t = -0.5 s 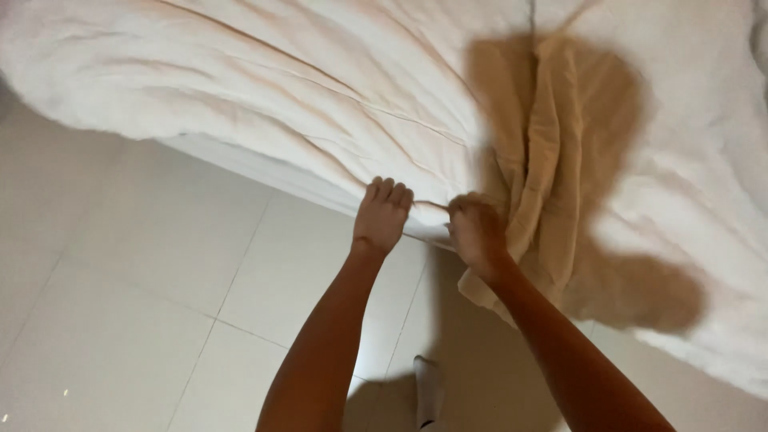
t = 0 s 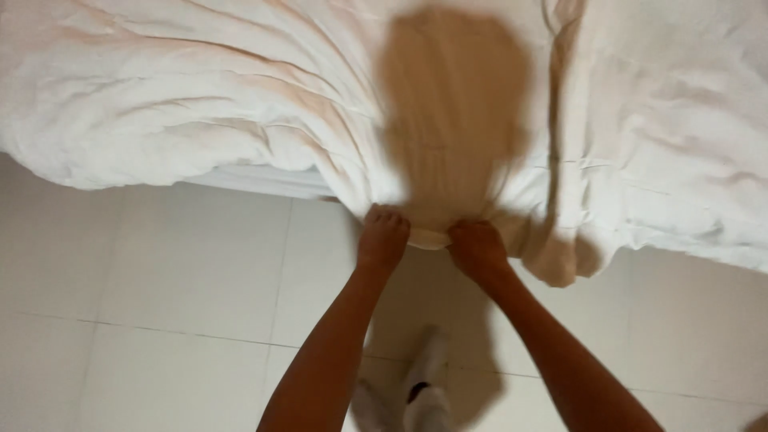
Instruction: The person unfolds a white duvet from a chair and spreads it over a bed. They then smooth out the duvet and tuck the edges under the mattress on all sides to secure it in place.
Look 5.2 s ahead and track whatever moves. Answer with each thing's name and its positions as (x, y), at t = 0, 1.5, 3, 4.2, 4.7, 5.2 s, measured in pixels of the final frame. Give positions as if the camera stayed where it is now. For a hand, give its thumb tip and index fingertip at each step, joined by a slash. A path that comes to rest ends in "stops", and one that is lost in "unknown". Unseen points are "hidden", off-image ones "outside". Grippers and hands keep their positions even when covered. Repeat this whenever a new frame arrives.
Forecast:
white duvet: (408, 108) (221, 64) (174, 87) (152, 64) (193, 81) (211, 54)
left hand: (401, 234)/(401, 222) (136, 157)/(131, 119) (66, 160)/(75, 155) (53, 152)/(63, 128) (125, 148)/(132, 147) (107, 162)/(120, 156)
right hand: (451, 244)/(456, 242) (204, 192)/(205, 143) (89, 186)/(110, 169) (100, 169)/(117, 152) (139, 171)/(145, 165) (125, 181)/(128, 177)

